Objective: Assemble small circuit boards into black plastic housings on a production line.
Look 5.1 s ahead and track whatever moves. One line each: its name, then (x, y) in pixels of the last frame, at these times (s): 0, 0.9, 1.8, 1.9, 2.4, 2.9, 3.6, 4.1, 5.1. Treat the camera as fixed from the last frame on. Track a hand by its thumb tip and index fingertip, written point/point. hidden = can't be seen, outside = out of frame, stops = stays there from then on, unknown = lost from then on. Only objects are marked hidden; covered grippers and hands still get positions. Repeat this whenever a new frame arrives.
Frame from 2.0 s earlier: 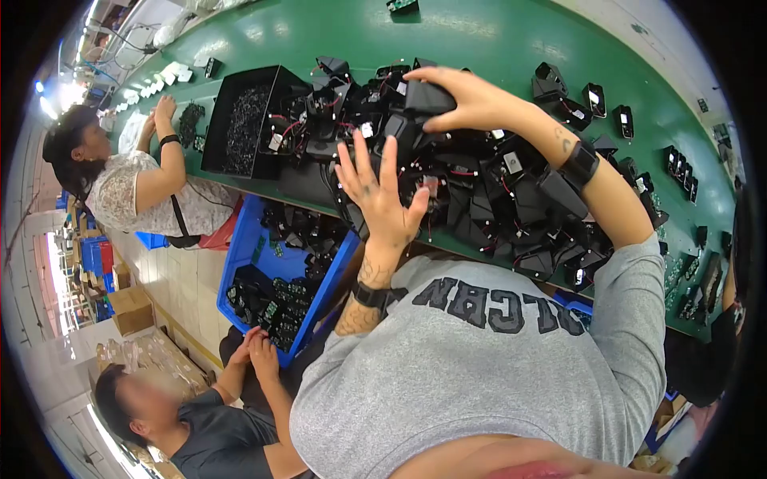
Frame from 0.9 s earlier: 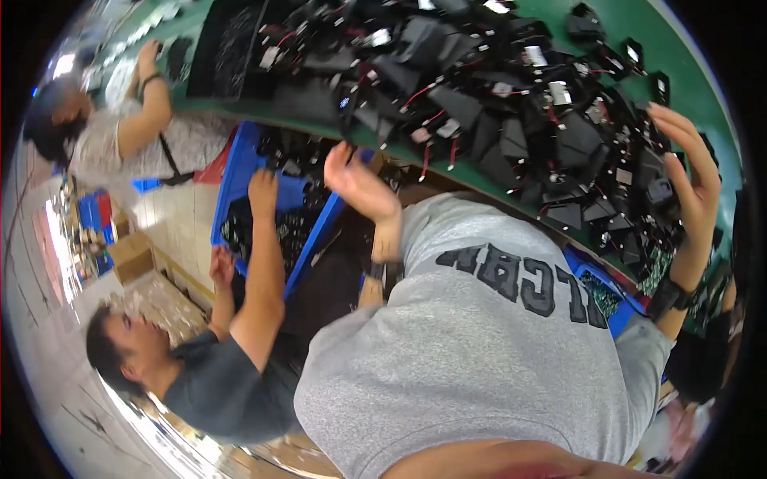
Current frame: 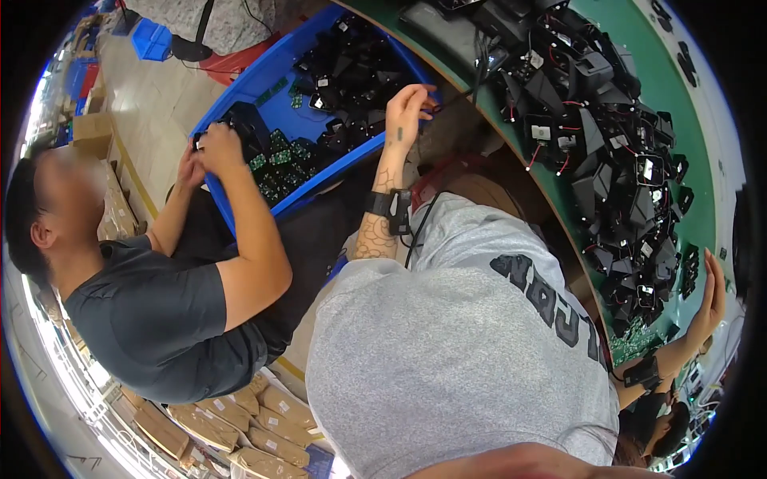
left hand: (422, 90)/(432, 89) (393, 92)/(395, 89) (400, 93)/(399, 91) (400, 96)/(398, 94) stops

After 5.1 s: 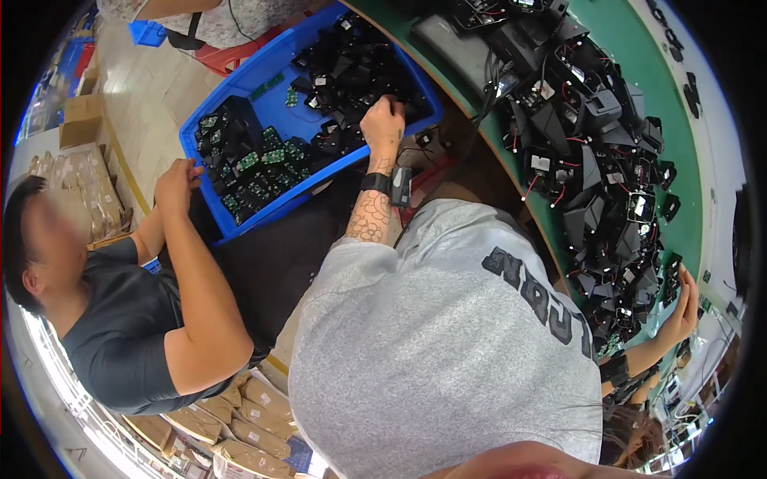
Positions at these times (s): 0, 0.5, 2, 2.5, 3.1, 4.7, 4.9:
black plastic housing: (666, 174) (666, 174) (666, 174) (666, 174) (686, 100) hidden hidden
black plastic housing: (669, 207) (669, 207) (669, 207) (669, 207) (653, 144) hidden hidden
left hand: (397, 102)/(395, 100) (400, 102)/(397, 102) (652, 113)/(677, 117) (624, 150)/(637, 138) (671, 106)/(667, 85) (276, 138)/(263, 125) (362, 109)/(335, 87)
right hand: (688, 288)/(688, 273) (694, 283)/(693, 266) (639, 350)/(640, 337) (669, 319)/(670, 308) (646, 145)/(660, 142) (422, 265)/(390, 224) (670, 265)/(678, 229)

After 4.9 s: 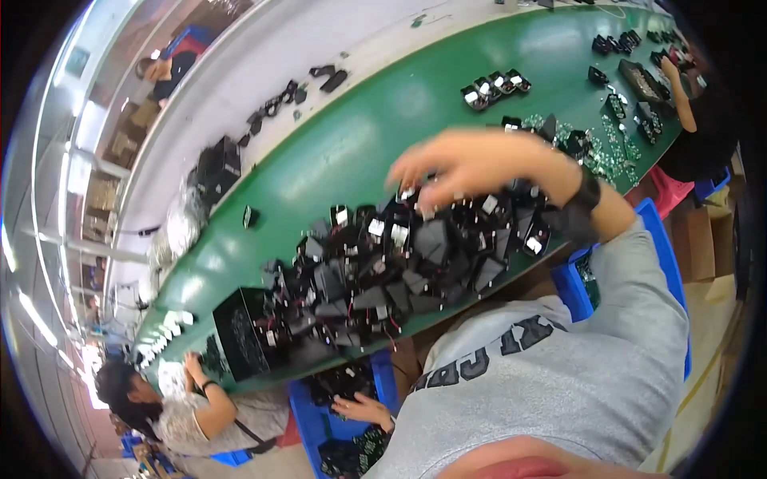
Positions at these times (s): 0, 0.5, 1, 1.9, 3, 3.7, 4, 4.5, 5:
black plastic housing with wires: (475, 97) (472, 93) (482, 214) (449, 195) (450, 185) (466, 194) (455, 200) (452, 210) (451, 222)
small green circuit board: hidden hidden hidden (595, 128) (482, 181) (477, 184) (469, 185) (465, 192) (468, 196)
left hand: (354, 390)/(334, 398) (417, 229)/(408, 187) (476, 190)/(482, 176) (443, 188)/(435, 166) (444, 181)/(427, 159) (470, 194)/(447, 168) (470, 199)/(443, 176) (466, 207)/(436, 184) (471, 213)/(456, 192)
right hand: (427, 209)/(403, 186) (486, 106)/(463, 83) (519, 213)/(509, 198) (600, 122)/(597, 106) (497, 188)/(488, 172) (489, 187)/(487, 177) (486, 185)/(477, 163) (486, 202)/(487, 191) (484, 213)/(481, 201)

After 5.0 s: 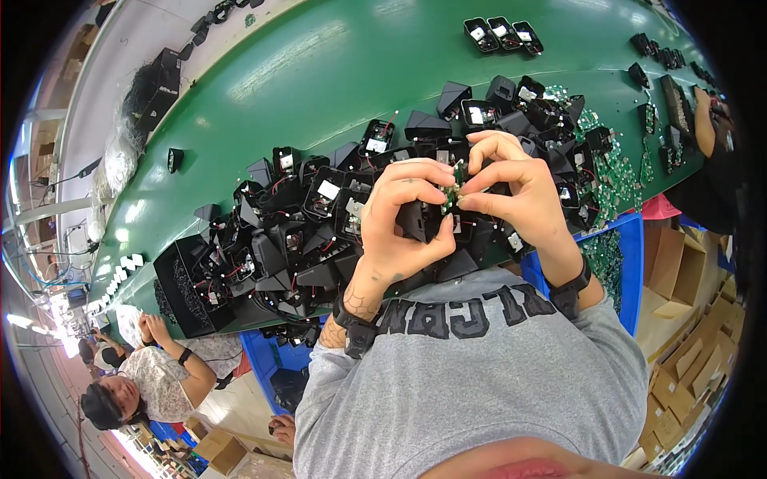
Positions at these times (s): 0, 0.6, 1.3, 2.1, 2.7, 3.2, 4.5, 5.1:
black plastic housing with wires: (422, 213) (426, 226) (462, 227) (403, 237) (374, 242) (367, 220) (386, 219) (387, 219)
small green circuit board: (453, 192) (458, 198) hidden hidden (412, 224) (407, 217) (397, 216) (388, 219)
left hand: (452, 217)/(441, 199) (453, 219)/(452, 207) (473, 231)/(485, 208) (428, 234)/(416, 224) (411, 250)/(382, 217) (384, 240)/(362, 193) (391, 224)/(376, 174) (367, 254)/(363, 165)
right hand: (467, 212)/(469, 198) (469, 216)/(473, 204) (484, 189)/(484, 179) (439, 199)/(438, 178) (438, 214)/(438, 198) (428, 206)/(426, 193) (397, 267)/(388, 216) (393, 254)/(380, 220)

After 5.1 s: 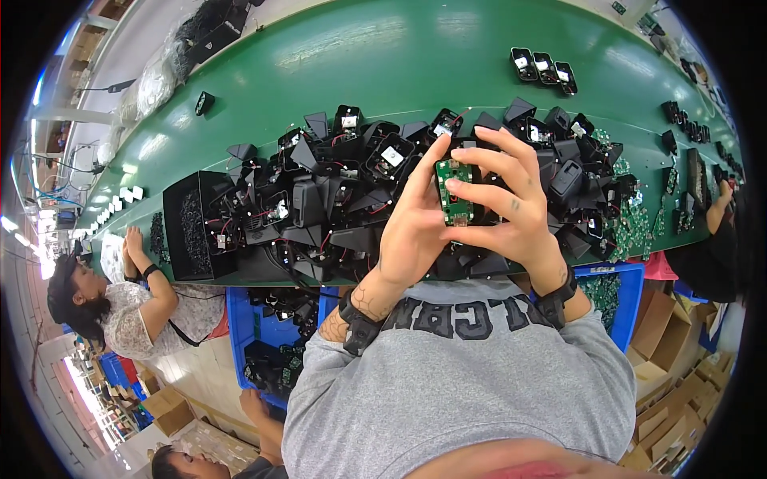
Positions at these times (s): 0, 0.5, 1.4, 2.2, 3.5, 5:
black plastic housing with wires: (455, 193) (471, 195) (471, 191) (408, 61) (331, 74) (331, 74)
small green circuit board: (457, 193) (471, 198) (471, 191) (410, 62) (331, 74) (331, 74)
black plastic housing with wires: (524, 65) (524, 65) (524, 65) (524, 65) (501, 61) (467, 175)
small green circuit board: hidden hidden hidden hidden (664, 202) (480, 200)
left hand: (441, 214)/(446, 138) (465, 224)/(442, 137) (466, 215)/(451, 139) (414, 88)/(404, 49) (480, 64)/(482, 54) (474, 193)/(455, 148)
right hand: (453, 227)/(459, 187) (478, 198)/(467, 156) (470, 195)/(464, 154) (600, 184)/(605, 154) (655, 218)/(666, 201) (485, 238)/(488, 196)

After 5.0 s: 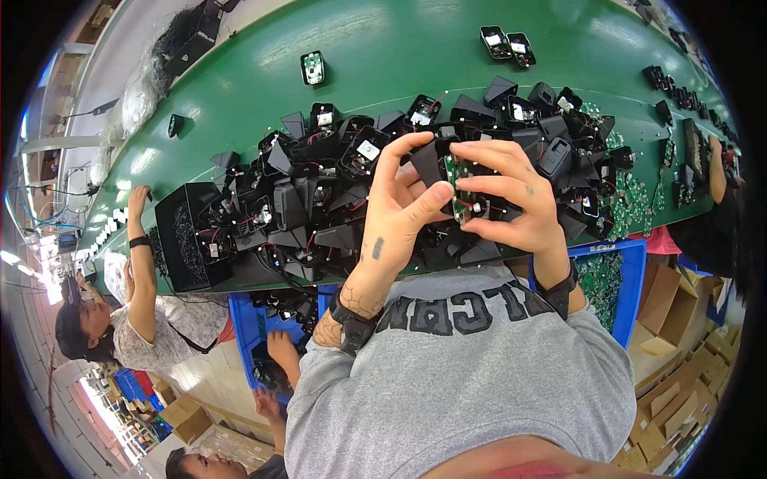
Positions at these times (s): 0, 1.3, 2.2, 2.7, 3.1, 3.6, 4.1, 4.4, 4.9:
black plastic housing with wires: (431, 168) (436, 188) (414, 198) (416, 209) (436, 220) (409, 200) (415, 212) (427, 210) (425, 215)
small green circuit board: (459, 189) (461, 188) (447, 183) (451, 183) (447, 182) (443, 180) (446, 187) (452, 189) hidden
left hand: (450, 183)/(429, 135) (455, 202)/(444, 156) (443, 206)/(425, 167) (446, 204)/(442, 171) (447, 208)/(460, 183) (442, 202)/(431, 164) (443, 208)/(439, 178) (441, 203)/(447, 176) (444, 215)/(438, 189)
right hand: (468, 228)/(466, 184) (483, 185)/(468, 172) (474, 190)/(477, 167) (468, 193)/(469, 183) (470, 193)/(492, 176) (460, 187)/(476, 173) (461, 192)/(490, 180) (461, 190)/(483, 177) (456, 181)/(480, 165)

